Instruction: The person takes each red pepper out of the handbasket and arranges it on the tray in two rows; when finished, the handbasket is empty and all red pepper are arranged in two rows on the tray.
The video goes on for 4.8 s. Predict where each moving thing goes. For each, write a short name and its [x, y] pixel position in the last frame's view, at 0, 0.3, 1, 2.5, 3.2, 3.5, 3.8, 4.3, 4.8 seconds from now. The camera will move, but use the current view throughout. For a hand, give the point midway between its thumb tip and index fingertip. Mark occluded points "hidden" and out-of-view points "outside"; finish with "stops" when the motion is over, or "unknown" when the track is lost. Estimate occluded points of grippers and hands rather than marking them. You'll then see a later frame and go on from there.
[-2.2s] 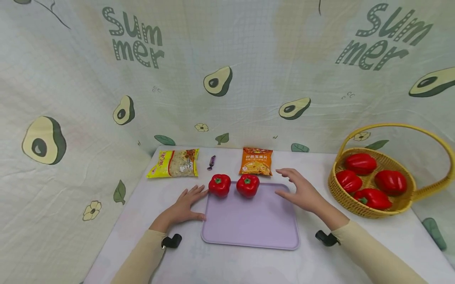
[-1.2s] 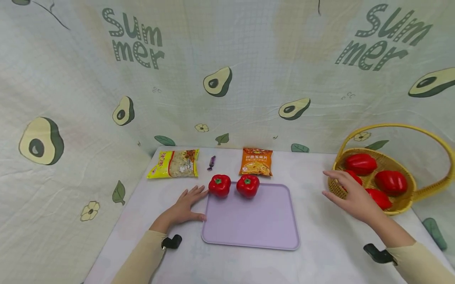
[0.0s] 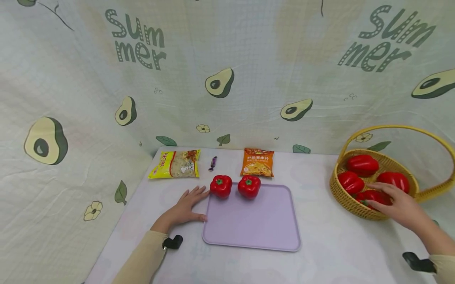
red bell pepper: [374, 199] [373, 199] [375, 196] [376, 192] [377, 194] [376, 193] [374, 191] [371, 189] [370, 188]
right hand: [373, 196] [375, 199] [378, 198] [379, 190] [381, 191] [380, 189] [377, 187] [374, 184] [374, 183]

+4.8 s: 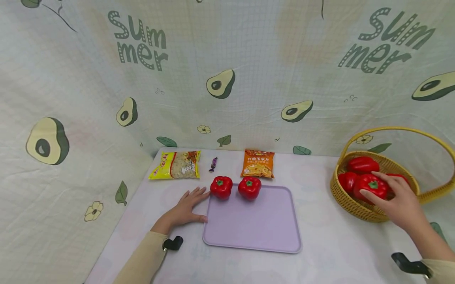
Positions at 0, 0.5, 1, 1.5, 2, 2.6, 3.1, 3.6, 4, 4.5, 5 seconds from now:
red bell pepper: [370, 189] [365, 190] [354, 190] [336, 193] [322, 193] [307, 194] [294, 192] [284, 190] [279, 190] stops
right hand: [375, 184] [368, 185] [356, 188] [338, 191] [322, 193] [307, 192] [294, 189] [283, 188] [277, 188] stops

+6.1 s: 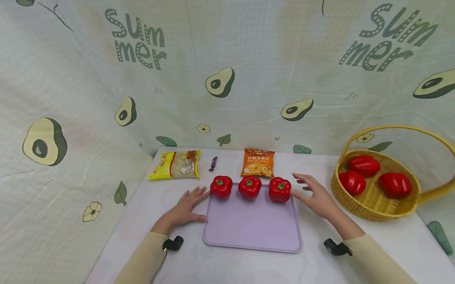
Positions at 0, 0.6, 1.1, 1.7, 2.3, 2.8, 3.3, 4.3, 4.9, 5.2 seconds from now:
right hand: [294, 185] [312, 185] [337, 183] [358, 179] [363, 176] [362, 177] [361, 180] [365, 181] stops

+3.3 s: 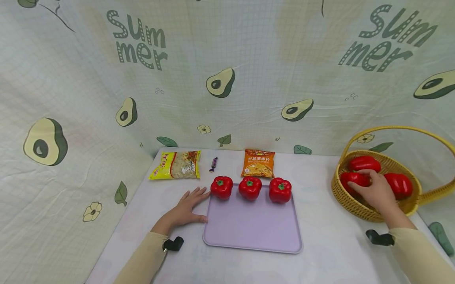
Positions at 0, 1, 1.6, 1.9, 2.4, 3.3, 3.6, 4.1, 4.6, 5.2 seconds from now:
red bell pepper: [354, 182] [360, 186] [359, 186] [360, 186] [362, 185] [363, 185] [363, 186] [353, 189] [339, 196] [323, 202]
right hand: [361, 180] [366, 182] [364, 184] [364, 184] [364, 183] [364, 183] [363, 185] [352, 189] [338, 198] [322, 203]

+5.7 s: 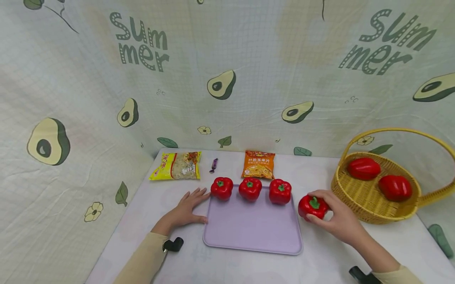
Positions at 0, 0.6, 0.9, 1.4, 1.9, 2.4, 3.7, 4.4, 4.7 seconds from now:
red bell pepper: [313, 207] [298, 213] [289, 215] [271, 216] [257, 215] [242, 214] [229, 215] [224, 214] [221, 214]
right hand: [311, 208] [294, 215] [286, 217] [269, 219] [253, 219] [238, 218] [226, 218] [224, 217] [221, 217]

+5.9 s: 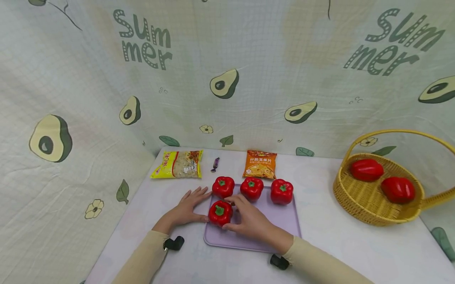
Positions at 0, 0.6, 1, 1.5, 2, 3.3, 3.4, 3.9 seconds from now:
right hand: [224, 217] [234, 215] [245, 216] [259, 215] [280, 210] [348, 189] [351, 188] [371, 184]

